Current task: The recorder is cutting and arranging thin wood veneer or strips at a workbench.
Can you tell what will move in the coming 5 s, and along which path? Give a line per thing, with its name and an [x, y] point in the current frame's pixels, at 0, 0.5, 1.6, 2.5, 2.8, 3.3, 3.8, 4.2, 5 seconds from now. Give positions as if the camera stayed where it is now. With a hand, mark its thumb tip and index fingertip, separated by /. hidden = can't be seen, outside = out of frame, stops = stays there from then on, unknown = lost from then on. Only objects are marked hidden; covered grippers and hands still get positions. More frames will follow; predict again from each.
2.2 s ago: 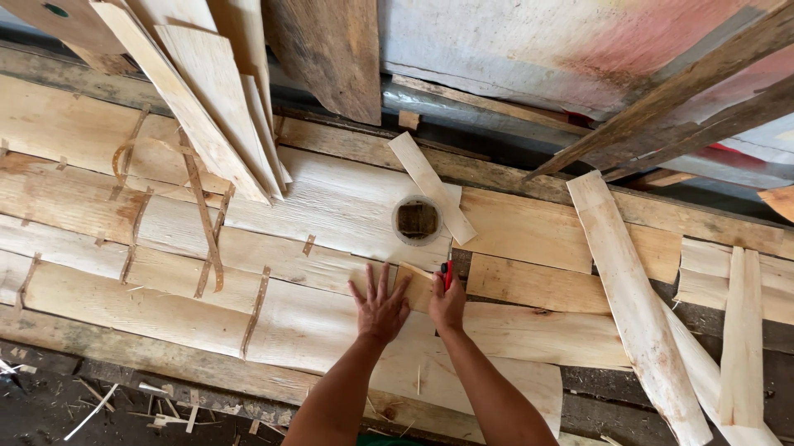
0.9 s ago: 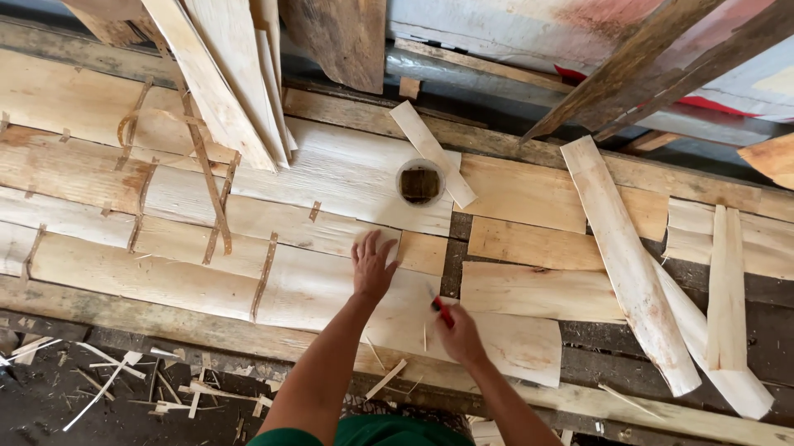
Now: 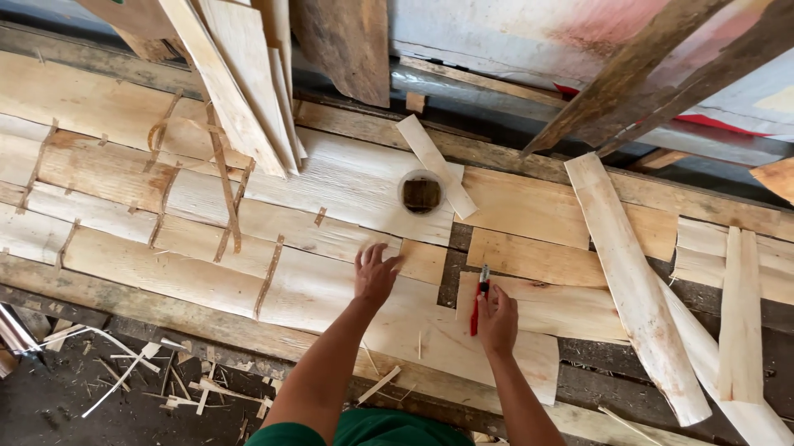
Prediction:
long brown paper tape trailing from roll: [225, 183] [225, 183] [225, 183] [225, 183] [225, 183] [225, 183] [232, 179] [261, 206] [286, 243]
left hand: [395, 274]/[402, 258] [380, 271]/[400, 258] [375, 275]/[398, 259] [353, 265]/[353, 254] [274, 259]/[264, 255] [259, 257]/[242, 251] [257, 249]/[258, 245] [320, 285]/[324, 275] [367, 307]/[362, 307]
right hand: [479, 297]/[495, 286] [439, 289]/[443, 269] [427, 282]/[432, 268] [408, 275]/[410, 268] [348, 271]/[355, 273] [315, 279]/[321, 279] [317, 287]/[320, 285] [314, 283]/[323, 274] [426, 305]/[427, 301]

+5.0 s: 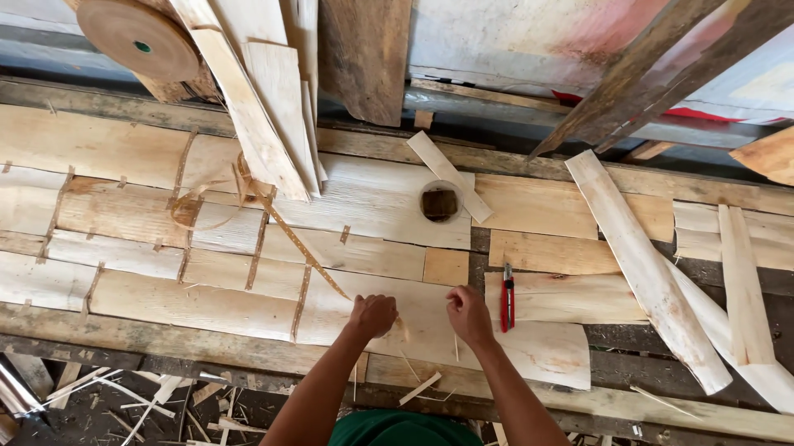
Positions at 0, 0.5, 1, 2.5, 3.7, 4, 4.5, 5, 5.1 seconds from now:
brown paper tape strip: hidden hidden hidden [446, 216] [449, 190] [450, 188] [438, 210] [438, 225] [434, 222]
left hand: [396, 311]/[390, 312] [407, 308]/[399, 310] [411, 298]/[408, 299] [436, 230]/[433, 220] [433, 205]/[429, 194] [439, 203]/[431, 193] [432, 230]/[422, 218] [425, 255]/[426, 252] [425, 256]/[424, 253]
right hand: [453, 301]/[453, 297] [444, 306]/[446, 303] [416, 298]/[416, 296] [438, 229]/[437, 229] [439, 197]/[468, 187] [440, 198]/[467, 190] [439, 197]/[467, 191] [446, 195]/[466, 198] [458, 192]/[471, 198]

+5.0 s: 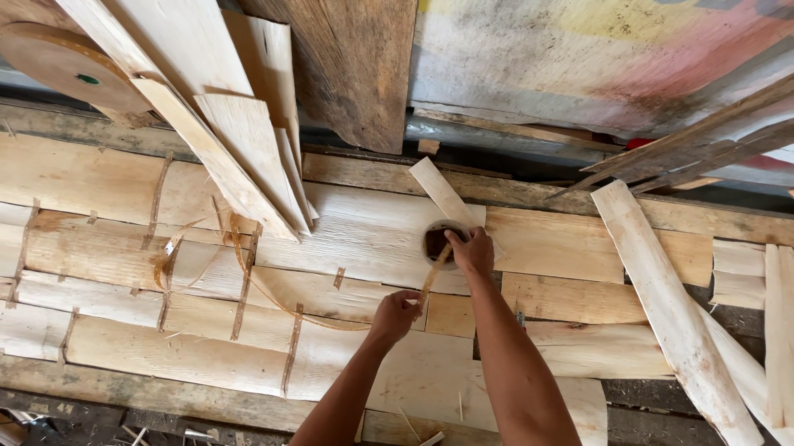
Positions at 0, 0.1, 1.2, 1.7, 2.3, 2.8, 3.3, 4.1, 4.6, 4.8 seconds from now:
brown paper tape strip: [435, 270] [431, 269] [435, 337] stops
left hand: [421, 306]/[422, 300] [420, 308]/[420, 302] [429, 368]/[425, 360] [430, 358]/[429, 364] [429, 355]/[429, 363] [427, 356]/[427, 368] [422, 334]/[424, 312] [414, 322]/[425, 295] stops
right hand: [445, 236]/[467, 238] [459, 234]/[474, 239] [449, 292]/[450, 292] [438, 288]/[442, 287] [437, 287]/[443, 288] [437, 288]/[444, 288] [435, 287]/[442, 286] [446, 312]/[450, 306] [441, 307]/[446, 301] [441, 293]/[449, 300]

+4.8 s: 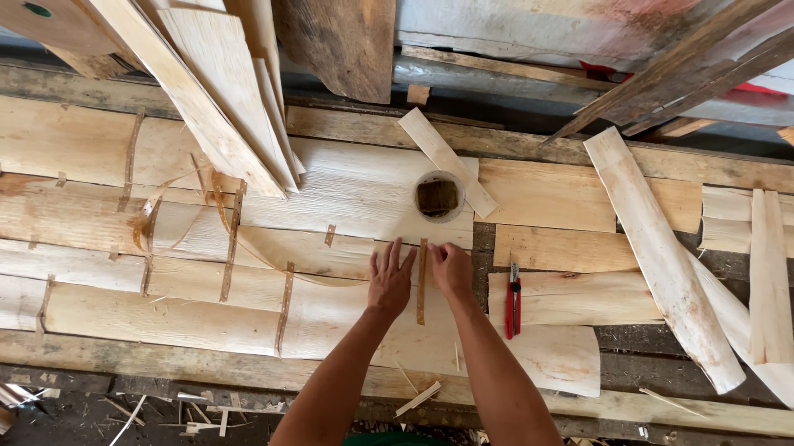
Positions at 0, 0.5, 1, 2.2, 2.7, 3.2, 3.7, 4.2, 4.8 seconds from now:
left hand: [404, 275]/[412, 247] [405, 276]/[412, 247] [408, 274]/[413, 247] [408, 273]/[413, 246] [408, 271]/[412, 245] [408, 270]/[411, 244] [409, 270]/[412, 243] [408, 293]/[413, 244] [408, 294]/[414, 245]
right hand: [429, 244]/[437, 251] [421, 239]/[437, 257] [420, 245]/[439, 256] [418, 257]/[440, 256] [414, 266]/[436, 255] [416, 269]/[435, 256] [414, 281]/[432, 257] [414, 284]/[430, 258] [415, 275]/[437, 263]

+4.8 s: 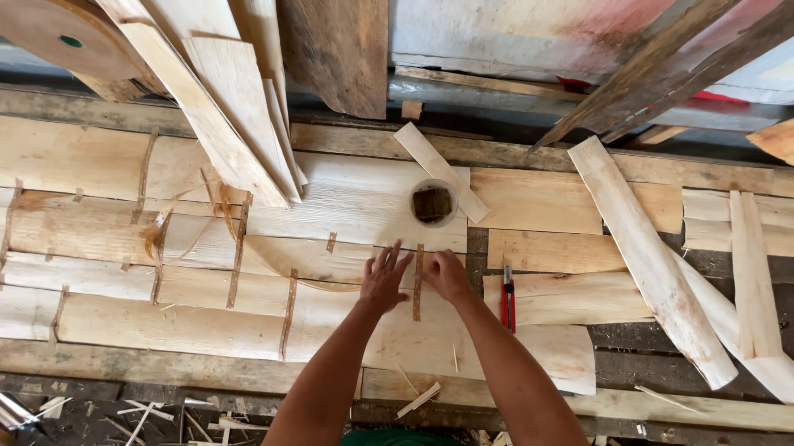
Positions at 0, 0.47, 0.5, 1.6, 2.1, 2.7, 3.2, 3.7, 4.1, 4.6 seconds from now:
left hand: [407, 301]/[411, 253] [407, 304]/[410, 255] [407, 303]/[410, 255] [407, 306]/[410, 256] [409, 302]/[413, 256] [414, 312]/[404, 318] [423, 315]/[420, 327] [428, 320]/[421, 326] [448, 330]/[441, 330] [428, 329]/[422, 328]
right hand: [413, 282]/[434, 269] [411, 263]/[434, 268] [412, 262]/[434, 268] [415, 245]/[436, 268] [413, 290]/[432, 275] [415, 298]/[428, 277] [412, 301]/[426, 280] [411, 305]/[425, 275] stops

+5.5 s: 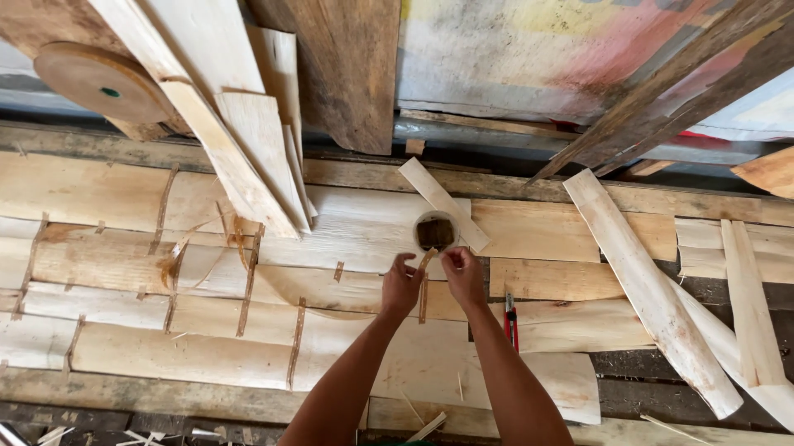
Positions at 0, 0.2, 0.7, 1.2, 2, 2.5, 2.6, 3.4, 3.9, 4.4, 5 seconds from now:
short brown paper tape scrap: [428, 258] [433, 233] [433, 220] [427, 220] [356, 235] [359, 202] [356, 201] [354, 200] [361, 194] stops
left hand: [422, 269]/[412, 257] [426, 243]/[415, 233] [424, 233]/[416, 221] [421, 233]/[413, 223] [356, 236]/[359, 238] [358, 208]/[357, 207] [357, 205]/[356, 203] [356, 202]/[357, 204] [360, 199]/[362, 206] [364, 190]/[363, 209] [366, 183]/[365, 210]
right hand: [438, 256]/[441, 258] [453, 232]/[464, 226] [425, 229]/[449, 220] [422, 225]/[448, 221] [376, 221]/[377, 203] [367, 223]/[375, 196] [370, 218]/[373, 192] [372, 200]/[374, 180] [370, 203]/[372, 181] [372, 206]/[371, 177] [378, 205]/[361, 182]

